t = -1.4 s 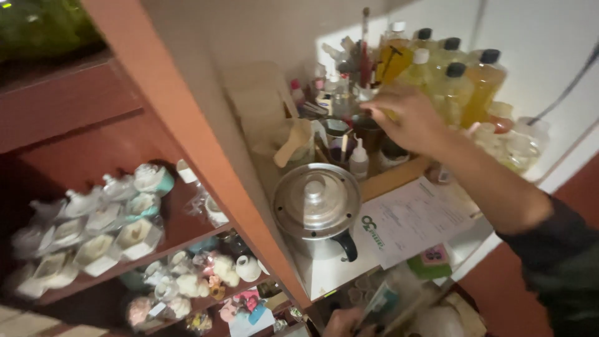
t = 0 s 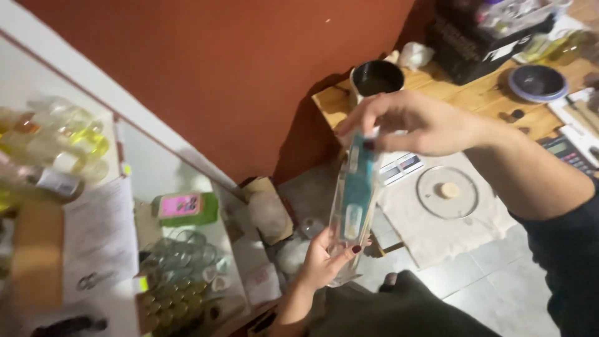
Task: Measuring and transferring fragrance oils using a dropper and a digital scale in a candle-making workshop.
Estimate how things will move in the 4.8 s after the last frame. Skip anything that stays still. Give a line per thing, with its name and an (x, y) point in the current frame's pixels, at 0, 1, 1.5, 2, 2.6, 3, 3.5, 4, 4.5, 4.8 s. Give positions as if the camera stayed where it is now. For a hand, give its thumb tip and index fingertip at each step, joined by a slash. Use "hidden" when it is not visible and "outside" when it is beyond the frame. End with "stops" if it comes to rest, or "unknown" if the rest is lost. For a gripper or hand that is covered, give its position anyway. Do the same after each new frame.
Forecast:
teal-labelled plastic bag of wooden sticks: (356, 192) (584, 123) (530, 146) (517, 153) (528, 121) (531, 136) (529, 143) (529, 139) (558, 123) (551, 134)
clear bag of thin wooden skewers: (339, 220) (529, 166) hidden hidden hidden hidden (573, 127) stops
left hand: (356, 246)/(359, 228) (509, 179)/(499, 137) (515, 148)/(536, 153) (504, 164)/(499, 154) (506, 155)/(516, 143) (528, 162)/(539, 144) (522, 162)/(514, 147) (520, 171)/(514, 154) (522, 167)/(527, 162) (532, 168)/(528, 146)
right hand: (373, 156)/(371, 150) outside (565, 124)/(554, 115) (536, 138)/(539, 144) (530, 155)/(515, 142) (538, 152)/(525, 146) (532, 156)/(523, 156) (534, 152)/(526, 150) (528, 164)/(520, 153) (522, 165)/(513, 163)

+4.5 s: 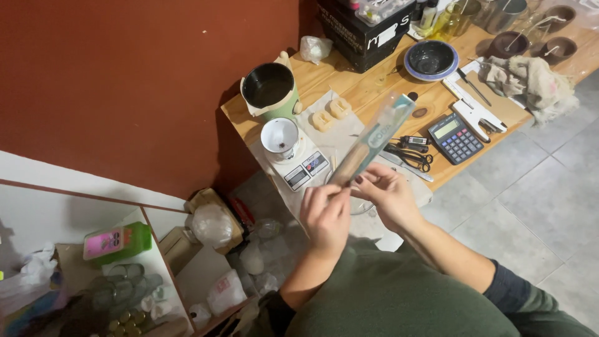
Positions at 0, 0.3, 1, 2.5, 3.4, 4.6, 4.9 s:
teal-labelled plastic bag of wooden sticks: (372, 142) (371, 152) (359, 156) (377, 141) (355, 174) (345, 212) (341, 209)
left hand: (347, 191)/(347, 189) (353, 192)/(343, 174) (352, 217)/(350, 184) (346, 201)/(347, 193) (321, 177)/(326, 171) (337, 195)/(345, 193) (327, 195)/(336, 192)
right hand: (363, 181)/(357, 171) (365, 179)/(359, 178) (369, 170)/(360, 172) (374, 175)/(374, 157) (411, 173)/(426, 151) (356, 221)/(359, 221) (351, 217)/(353, 215)

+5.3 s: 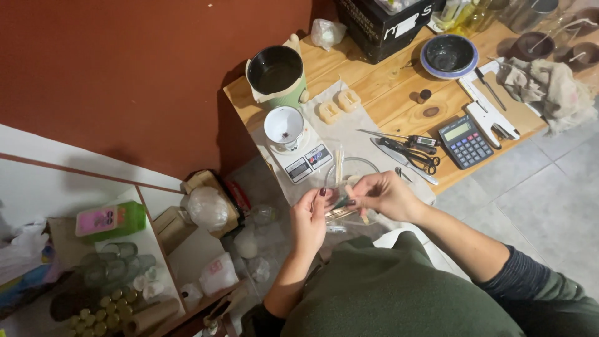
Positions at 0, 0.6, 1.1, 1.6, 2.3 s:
teal-labelled plastic bag of wooden sticks: (341, 205) (332, 183) (341, 192) (299, 198) (338, 198)
small black metal clips: (402, 174) (402, 174) (396, 175) (393, 175) (364, 189)
left hand: (322, 192)/(331, 191) (321, 197)/(326, 188) (315, 199)/(321, 191) (269, 202)/(276, 197) (316, 218)/(321, 199)
right hand: (353, 201)/(352, 203) (357, 195)/(350, 190) (372, 182)/(367, 178) (388, 166)/(386, 161) (371, 190)/(364, 188)

